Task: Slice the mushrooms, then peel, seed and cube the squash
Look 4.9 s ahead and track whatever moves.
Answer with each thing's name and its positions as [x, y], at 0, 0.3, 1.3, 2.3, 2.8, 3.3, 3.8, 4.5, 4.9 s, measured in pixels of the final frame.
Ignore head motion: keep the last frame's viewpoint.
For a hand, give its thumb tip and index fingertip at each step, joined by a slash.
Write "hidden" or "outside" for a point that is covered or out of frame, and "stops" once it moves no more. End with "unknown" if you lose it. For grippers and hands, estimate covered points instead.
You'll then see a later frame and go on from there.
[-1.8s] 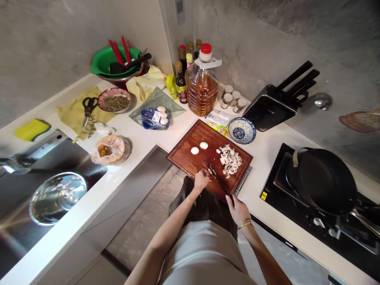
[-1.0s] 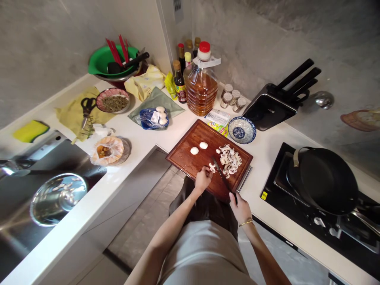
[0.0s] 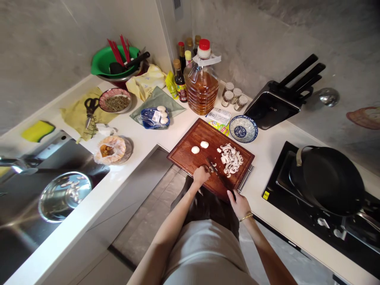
black kitchen knife: [221, 178] [221, 177] [218, 177] [229, 176] [227, 181] [220, 177] [226, 171] [221, 172] [222, 177]
white mushroom: [209, 169] [209, 169] [209, 170] [221, 164] [223, 152] hidden hidden hidden hidden
white mushroom: [204, 144] [204, 144] [204, 144] [204, 144] [204, 144] [205, 144] [211, 167] stops
left hand: [209, 171]/[209, 171] [209, 171]/[210, 172] [208, 171]/[207, 171] [221, 167]/[215, 165] [229, 165]/[223, 165] [205, 146]/[208, 140] [214, 169]/[210, 164] stops
right hand: [229, 192]/[229, 193] [229, 191]/[229, 192] [226, 191]/[229, 191] [236, 192]/[239, 189] [235, 194]/[238, 190] [232, 194]/[229, 200] [235, 191]/[231, 193] [228, 187]/[228, 188] [231, 193]/[231, 191]

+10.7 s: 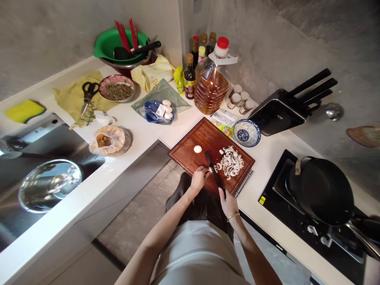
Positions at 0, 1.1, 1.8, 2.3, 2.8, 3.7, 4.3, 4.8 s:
black kitchen knife: [214, 171] [216, 172] [214, 173] [222, 171] [215, 176] [222, 171] [222, 182] [223, 175]
white mushroom: [210, 169] [209, 170] [209, 170] [213, 170] [210, 170] [218, 168] [224, 167] hidden
left hand: [211, 172]/[211, 170] [210, 173]/[210, 168] [208, 170]/[209, 169] [212, 172]/[214, 166] [206, 172]/[207, 168] [211, 162]/[209, 157] [225, 170]/[220, 169] [198, 151]/[200, 146]
right hand: [220, 189]/[221, 187] [223, 193]/[222, 195] [221, 193]/[221, 196] [227, 192]/[225, 193] [222, 194]/[222, 195] [229, 190]/[231, 190] [230, 196]/[232, 194] [235, 191]/[230, 198]

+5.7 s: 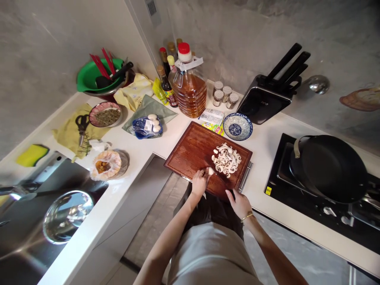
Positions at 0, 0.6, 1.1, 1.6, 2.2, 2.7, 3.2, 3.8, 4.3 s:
black kitchen knife: [220, 177] [218, 171] [216, 167] [215, 171] [214, 171] [216, 164] [215, 171] [213, 169] [210, 170]
right hand: [227, 191]/[229, 193] [228, 188]/[229, 188] [225, 183]/[225, 182] [224, 186]/[226, 184] [225, 188]/[227, 190] [224, 182]/[225, 182] [227, 188]/[228, 187] [224, 187]/[223, 182] [220, 184]/[221, 183]

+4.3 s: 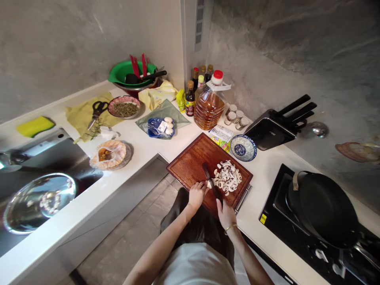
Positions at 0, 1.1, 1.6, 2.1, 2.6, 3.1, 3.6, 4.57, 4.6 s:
black kitchen knife: [211, 183] [211, 182] [212, 184] [210, 185] [211, 180] [220, 182] [218, 187] [219, 198] [222, 197]
white mushroom: [209, 184] [207, 185] [207, 185] [206, 185] [207, 184] [212, 182] [219, 185] hidden hidden
left hand: [208, 188]/[207, 182] [207, 188]/[207, 186] [207, 187]/[207, 184] [207, 187]/[208, 184] [207, 187]/[208, 185] [209, 186]/[209, 181] [215, 187]/[208, 182] [207, 165]/[209, 163] [205, 164]/[206, 162]
right hand: [219, 200]/[219, 199] [218, 200]/[219, 198] [220, 205]/[221, 202] [217, 205]/[220, 206] [217, 199]/[216, 202] [226, 204]/[223, 203] [228, 207]/[231, 204] [233, 221]/[234, 218] [235, 221]/[236, 218]

